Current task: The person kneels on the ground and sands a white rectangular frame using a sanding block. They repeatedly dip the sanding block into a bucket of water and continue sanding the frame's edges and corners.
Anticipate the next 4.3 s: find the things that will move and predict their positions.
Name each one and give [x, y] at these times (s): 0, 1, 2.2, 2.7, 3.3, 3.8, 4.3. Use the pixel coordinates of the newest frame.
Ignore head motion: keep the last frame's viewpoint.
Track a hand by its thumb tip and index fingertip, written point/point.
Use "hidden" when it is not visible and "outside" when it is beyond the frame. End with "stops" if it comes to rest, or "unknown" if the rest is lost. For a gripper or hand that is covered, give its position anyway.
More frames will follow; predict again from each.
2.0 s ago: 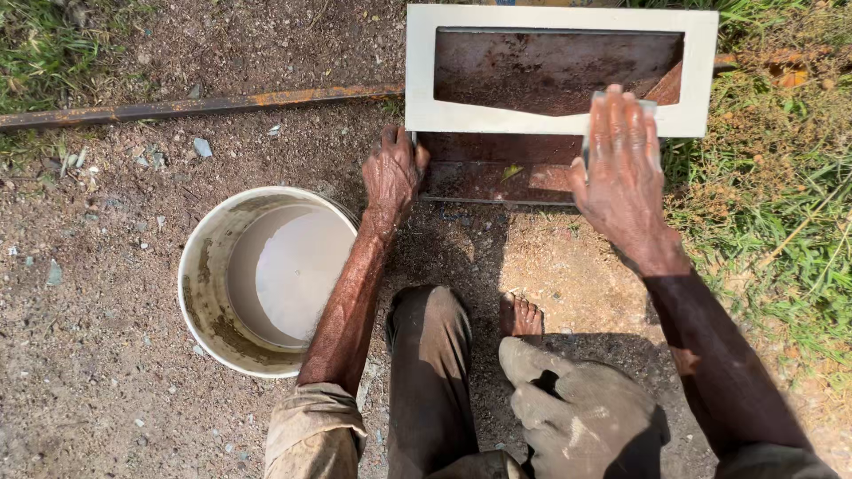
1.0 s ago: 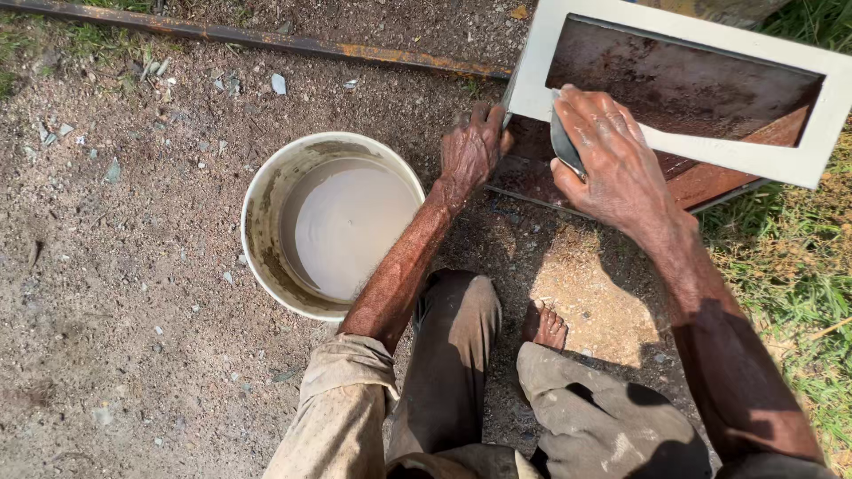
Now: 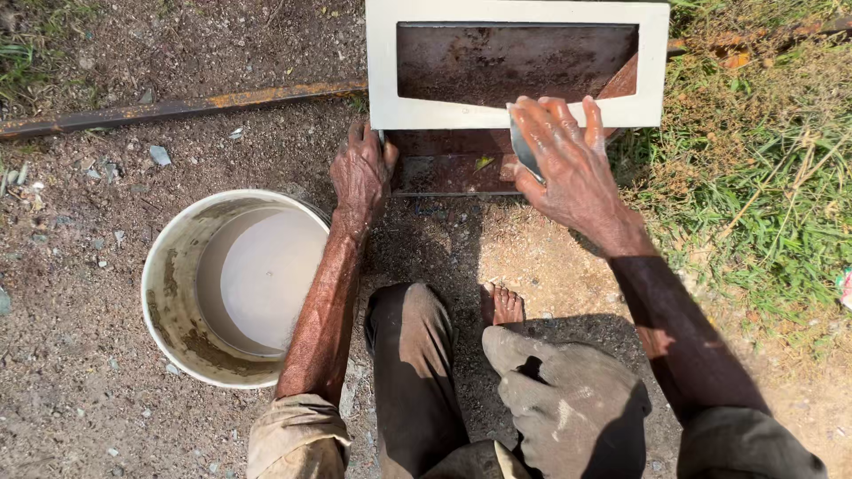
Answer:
grey folded sandpaper: [538, 137] [670, 38] [678, 78] [675, 21] [669, 28] [674, 78] [706, 96]
right hand: [535, 174]/[536, 114] [687, 104]/[646, 62] [700, 109]/[653, 71] [707, 63]/[664, 38] [695, 88]/[648, 38] [683, 119]/[647, 81] [692, 106]/[712, 70]

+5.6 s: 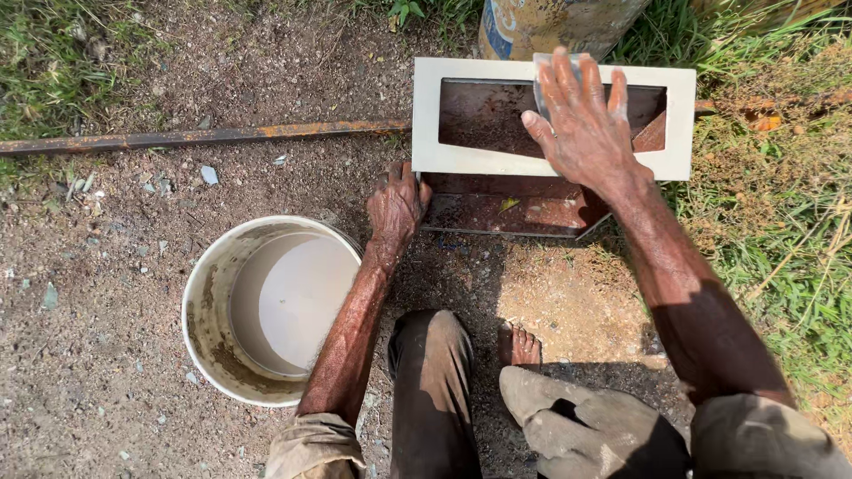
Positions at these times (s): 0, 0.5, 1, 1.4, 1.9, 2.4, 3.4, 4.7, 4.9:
grey folded sandpaper: [559, 82] [535, 67] [633, 89] [527, 74] [531, 66] [627, 69] [652, 67] [459, 125] [456, 109]
left hand: [423, 184]/[409, 166] [429, 178]/[416, 164] [433, 178]/[420, 161] [439, 171]/[425, 159] [439, 171]/[425, 161] [435, 173]/[420, 159] [435, 170]/[420, 157] [438, 177]/[424, 162] [439, 178]/[426, 168]
right hand: [536, 118]/[553, 71] [515, 102]/[536, 54] [631, 87]/[652, 56] [515, 84]/[538, 44] [521, 88]/[536, 30] [594, 90]/[623, 41] [610, 88]/[637, 53] [450, 161]/[463, 114] [444, 151]/[455, 107]

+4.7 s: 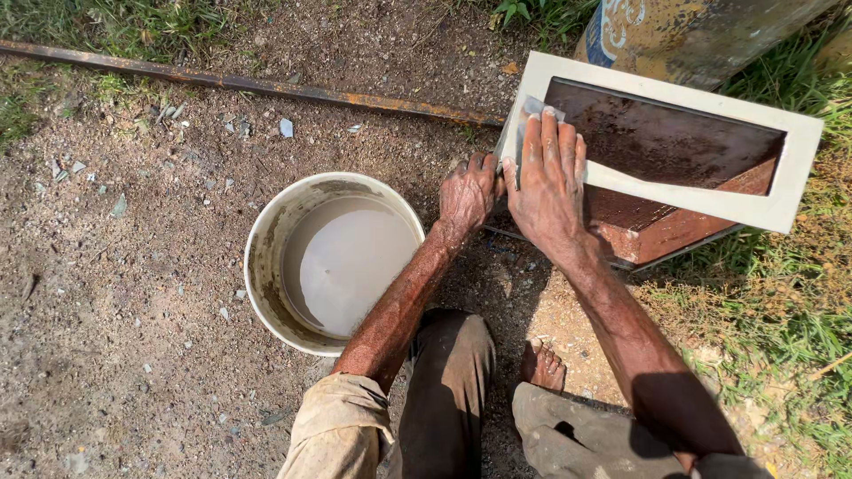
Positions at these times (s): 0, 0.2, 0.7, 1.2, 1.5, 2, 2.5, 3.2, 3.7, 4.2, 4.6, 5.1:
grey folded sandpaper: [539, 130] [540, 114] [538, 103] [533, 98] [597, 145] [563, 173] [574, 174] [589, 198] [721, 220] [758, 205] [788, 192] [790, 195]
left hand: [499, 180]/[488, 162] [500, 181]/[489, 168] [498, 181]/[489, 165] [494, 180]/[483, 165] [495, 179]/[486, 167] [501, 177]/[491, 162] [509, 177]/[497, 166] [483, 182]/[471, 165] [482, 180]/[468, 165] [487, 182]/[476, 164] stops
right hand: [521, 165]/[547, 120] [517, 153]/[539, 112] [521, 133]/[538, 93] [526, 143]/[539, 102] [585, 176]/[588, 132] [554, 199]/[567, 150] [563, 204]/[552, 157] [564, 213]/[595, 169] [697, 257]/[706, 202] [781, 265]/[742, 206] [825, 232]/[785, 180] [816, 231]/[802, 197]

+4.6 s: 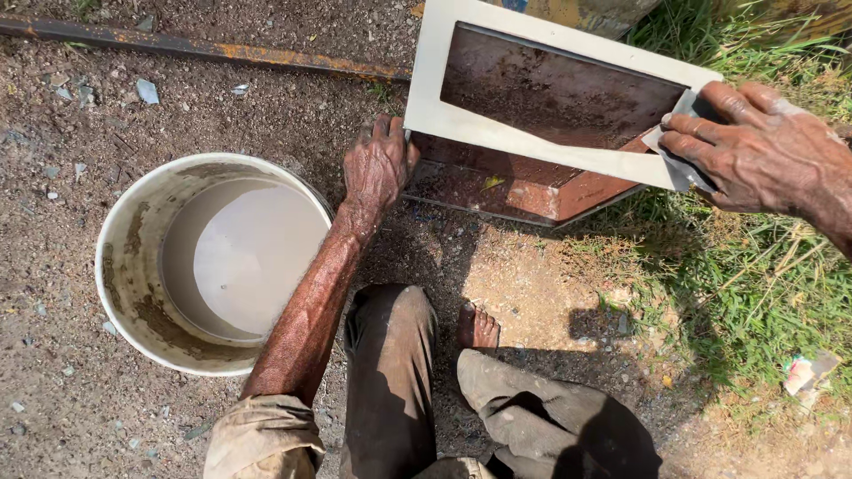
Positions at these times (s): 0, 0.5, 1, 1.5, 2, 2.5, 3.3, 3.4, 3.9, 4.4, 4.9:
grey folded sandpaper: [684, 140] [686, 142] [693, 131] [696, 145] [693, 132] [681, 162] [739, 161] [700, 158] [688, 157] [695, 119] [696, 114]
left hand: [407, 142]/[394, 126] [409, 145]/[395, 128] [407, 149]/[398, 127] [410, 147]/[400, 134] [411, 149]/[398, 133] [408, 150]/[395, 134] [406, 156]/[390, 139] stops
right hand: [713, 176]/[682, 128] [706, 175]/[695, 143] [726, 156]/[693, 120] [712, 144]/[707, 132] [718, 147]/[702, 128] [658, 178]/[688, 134] [724, 146]/[760, 149] [683, 151]/[736, 141] [669, 142]/[701, 133] [695, 115]/[724, 107] [704, 114]/[731, 104]

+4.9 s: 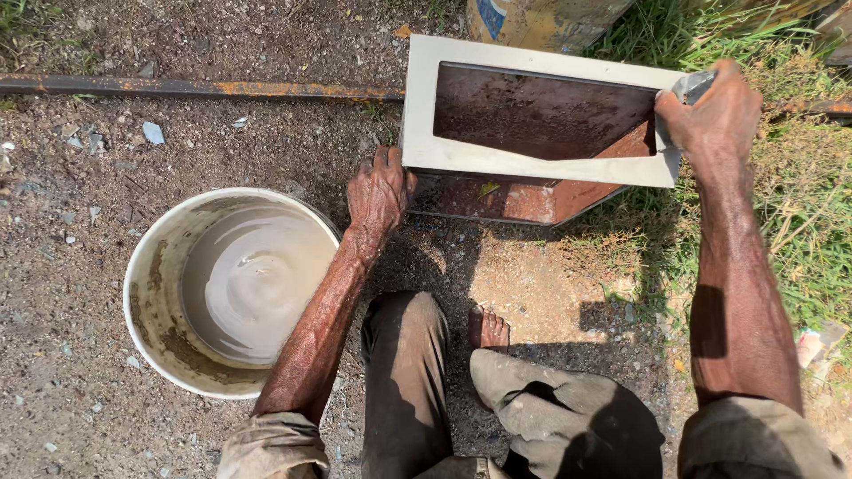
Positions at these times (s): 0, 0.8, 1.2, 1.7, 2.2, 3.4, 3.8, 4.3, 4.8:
grey folded sandpaper: [680, 104] [672, 134] [575, 210] hidden hidden [634, 175] [649, 176] [518, 167] [458, 170]
left hand: [409, 174]/[392, 156] [405, 170]/[391, 158] [417, 160]/[401, 148] [439, 151]/[410, 148] [429, 155]/[410, 157] [407, 167]/[389, 162] [406, 164]/[387, 162] [405, 159]/[383, 155] [407, 160]/[385, 151]
right hand: [687, 103]/[713, 91] [660, 139]/[691, 133] [575, 215]/[568, 201] [345, 302]/[321, 297] [335, 299]/[320, 287] [597, 204]/[639, 159] [593, 192]/[627, 157] [506, 209]/[518, 166] [467, 222]/[474, 174]

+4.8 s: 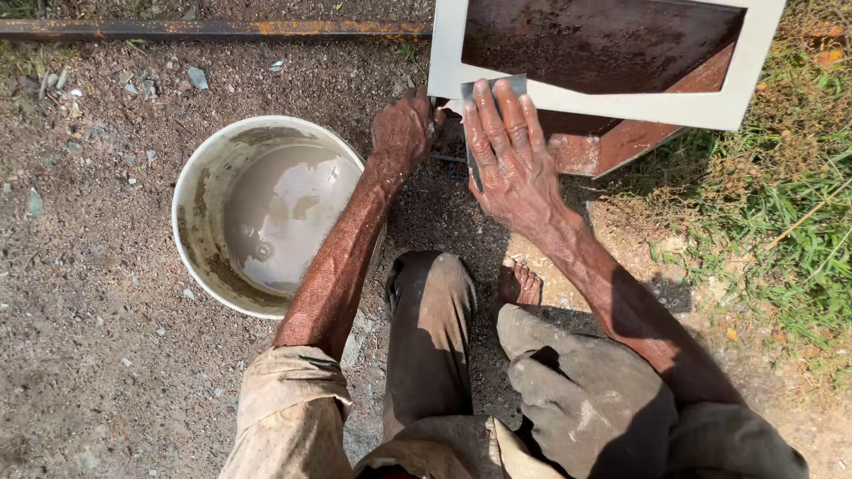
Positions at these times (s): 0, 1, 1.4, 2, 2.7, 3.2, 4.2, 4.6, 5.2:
grey folded sandpaper: [494, 112] [489, 88] [482, 64] [492, 92] [473, 89] outside [459, 57] outside outside
left hand: [441, 105]/[419, 97] [453, 104]/[438, 88] [459, 105]/[444, 93] [457, 112]/[446, 93] [461, 104]/[447, 95] [461, 101]/[450, 99] [451, 114]/[437, 103] [449, 105]/[429, 89] [439, 110]/[419, 94]
right hand: [502, 170]/[510, 113] [478, 146]/[476, 86] [443, 131]/[467, 53] [434, 119]/[470, 51] [421, 134]/[450, 56] [426, 40]/outside [413, 104]/[429, 22] outside outside

